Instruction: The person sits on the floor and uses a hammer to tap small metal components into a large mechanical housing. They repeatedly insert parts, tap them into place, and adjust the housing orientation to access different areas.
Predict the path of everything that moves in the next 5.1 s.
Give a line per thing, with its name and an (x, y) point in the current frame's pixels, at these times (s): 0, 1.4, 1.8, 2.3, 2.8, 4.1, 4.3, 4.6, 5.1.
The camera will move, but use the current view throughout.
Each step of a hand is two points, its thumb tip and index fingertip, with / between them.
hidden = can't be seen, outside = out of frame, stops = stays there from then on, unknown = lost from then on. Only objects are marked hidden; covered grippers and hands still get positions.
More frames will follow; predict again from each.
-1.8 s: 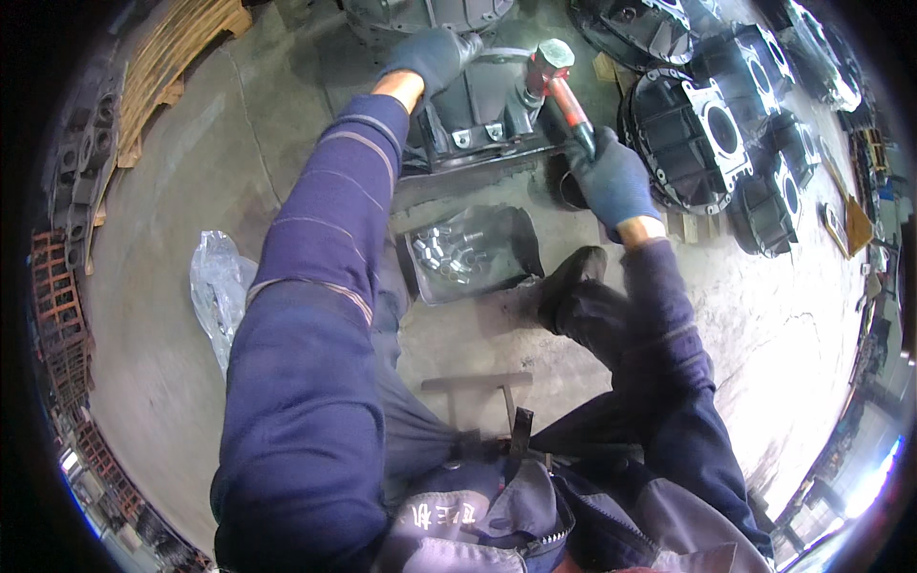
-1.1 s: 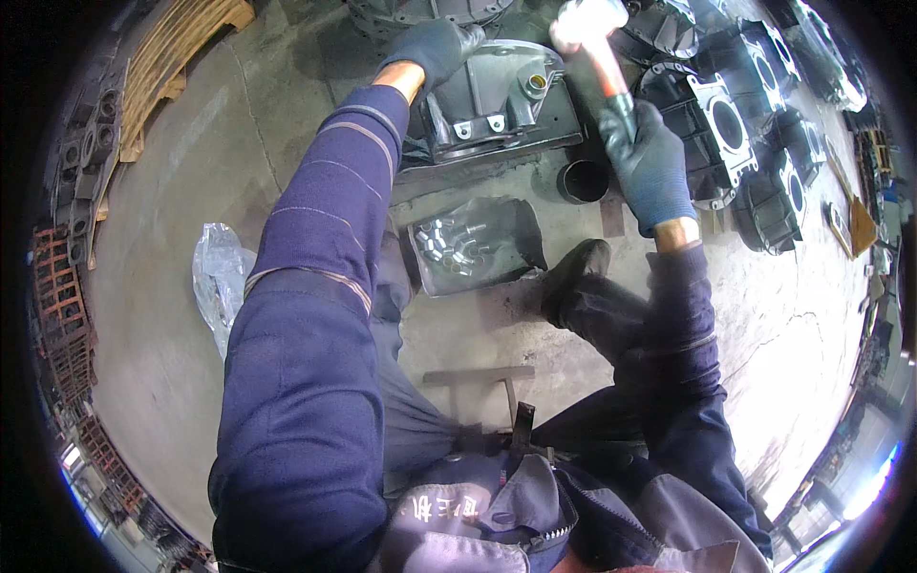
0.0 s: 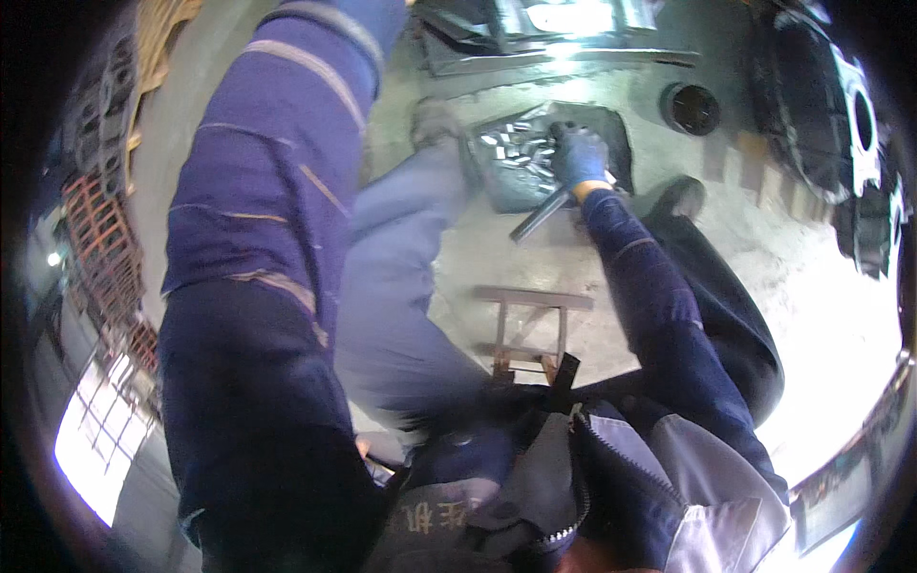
red-handled hammer: (556, 202) (556, 202) (556, 202) (573, 185) (744, 184) hidden (756, 33) hidden hidden
gray bell-shaped metal housing: (537, 20) outside (532, 29) outside outside outside stops
short steel driver punch: (562, 133) outside stops
right hand: (564, 148)/(564, 136) outside (539, 196)/(538, 210) (508, 197)/(500, 201) (666, 193)/(661, 194) unknown

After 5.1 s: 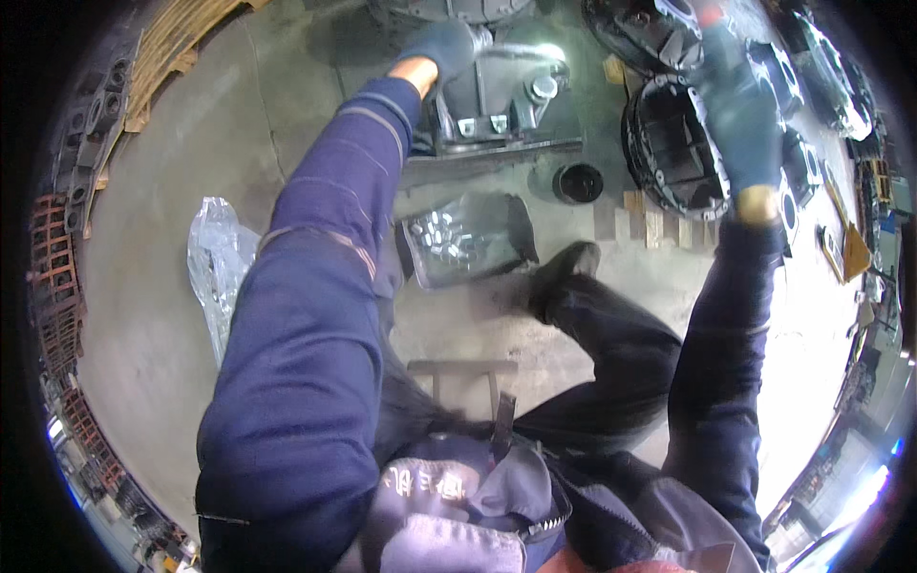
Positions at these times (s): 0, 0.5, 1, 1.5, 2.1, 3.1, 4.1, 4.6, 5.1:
red-handled hammer: (711, 20) (651, 20) (630, 54) (598, 81) (613, 72) (587, 113) (493, 261) stops
short steel driver punch: (543, 89) (543, 89) (543, 89) (543, 89) (543, 89) (543, 89) (548, 97) (566, 181) (497, 215)
left hand: (488, 36)/(465, 42) (491, 41)/(469, 44) (492, 36)/(467, 40) (495, 35)/(472, 40) (495, 35)/(472, 38) (496, 42)/(473, 43) (493, 41)/(469, 47) (489, 40)/(466, 48) (498, 54)/(470, 74)
right hand: (693, 84)/(703, 83) (675, 100)/(686, 94) (661, 117)/(677, 110) (635, 136)/(648, 126) (645, 131)/(660, 118) (606, 163)/(623, 155) (543, 119)/(567, 96) (544, 185)/(549, 181) (493, 218)/(498, 215)

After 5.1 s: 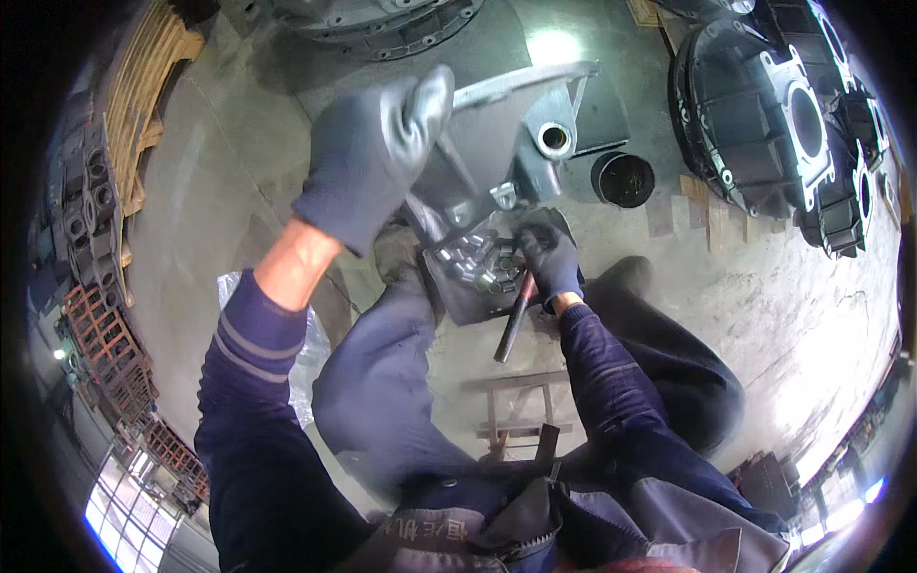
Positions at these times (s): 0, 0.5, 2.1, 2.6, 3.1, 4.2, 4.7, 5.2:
gray bell-shaped metal housing: (484, 150) (487, 162) (800, 516) hidden hidden hidden hidden hidden
left hand: (450, 84)/(425, 116) (478, 149)/(438, 139) unknown
right hand: (525, 237)/(531, 228) (502, 206)/(510, 177) (763, 496)/(766, 477) (846, 502)/(855, 489) unknown

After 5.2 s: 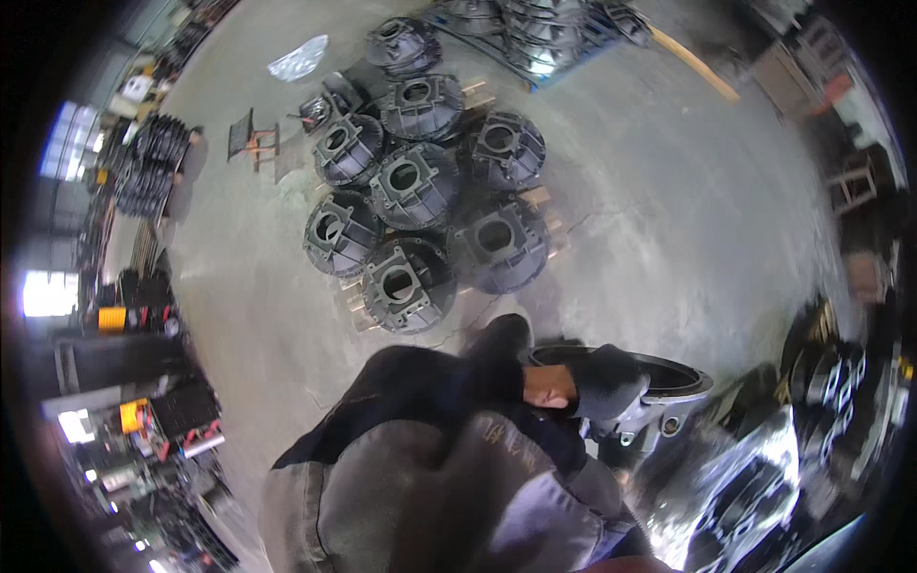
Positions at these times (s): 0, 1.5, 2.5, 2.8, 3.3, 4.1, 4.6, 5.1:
gray bell-shaped metal housing: (633, 401) (577, 87) (503, 137) (503, 140) (505, 145) hidden hidden hidden
left hand: (631, 408)/(627, 388) (576, 106)/(573, 123) (721, 111)/(727, 111) (730, 106)/(735, 106) (676, 117)/(687, 123) outside (791, 168)/(794, 178) (796, 252)/(800, 271)
right hand: (633, 422)/(638, 402) (572, 69)/(568, 87) (517, 131)/(501, 135) (522, 134)/(510, 138) (515, 131)/(506, 137) (527, 62)/(523, 61) (576, 130)/(566, 132) (567, 162)/(557, 163)

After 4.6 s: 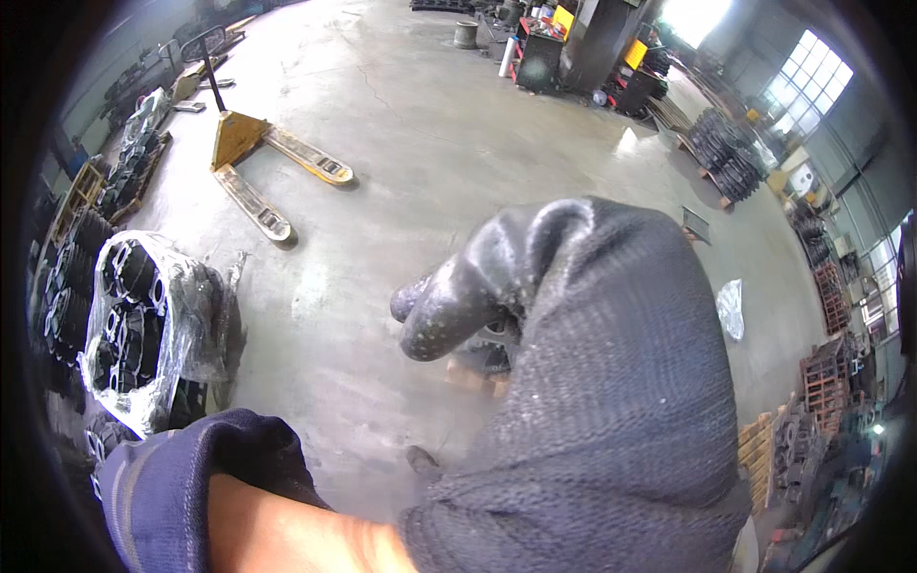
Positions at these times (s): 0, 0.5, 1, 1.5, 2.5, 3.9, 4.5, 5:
left hand: (407, 392)/(394, 391) (364, 283)/(347, 280) (237, 250)/(228, 254) (272, 193)/(267, 196) (376, 109)/(372, 111) (643, 121)/(641, 122) (682, 160)/(678, 157) (743, 219)/(743, 219)
right hand: (536, 429)/(539, 423) (515, 396)/(519, 392) (499, 363)/(505, 364) (431, 314)/(439, 317) (511, 178)/(512, 186) (593, 195)/(589, 195) (656, 235)/(657, 239) (663, 232)/(661, 232)

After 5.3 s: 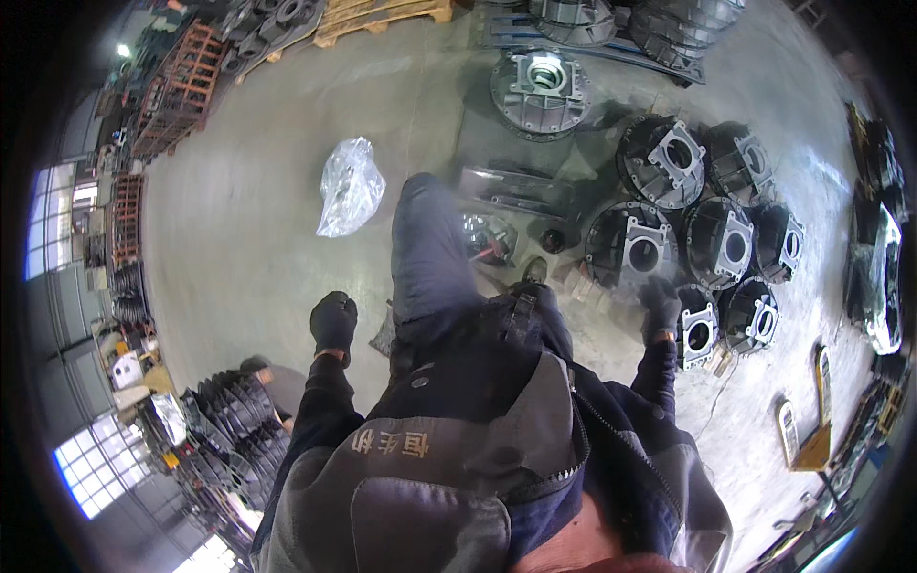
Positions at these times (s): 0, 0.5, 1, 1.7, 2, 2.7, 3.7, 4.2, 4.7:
gray bell-shaped metal housing: (542, 89) (542, 89) (542, 92) (537, 115) (522, 192) (520, 181) (498, 179) (506, 183) (498, 185)
small folding stool: (385, 332) (385, 332) (385, 332) (385, 332) (385, 332) (385, 332) (385, 332) (426, 323) (427, 329)
left hand: (350, 301)/(346, 301) (353, 207)/(349, 209) (291, 217)/(289, 221) (485, 111)/(488, 111) (508, 174)/(500, 176) (521, 169)/(514, 163) (494, 131)/(500, 131) (501, 126)/(508, 119) (501, 130)/(503, 130)
right hand: (654, 278)/(650, 277) (562, 155)/(569, 156) (524, 87)/(547, 94) (553, 127)/(552, 129) (525, 212)/(522, 211) (527, 195)/(521, 185) (522, 210)/(520, 206) (432, 306)/(434, 309) (416, 322)/(417, 324)

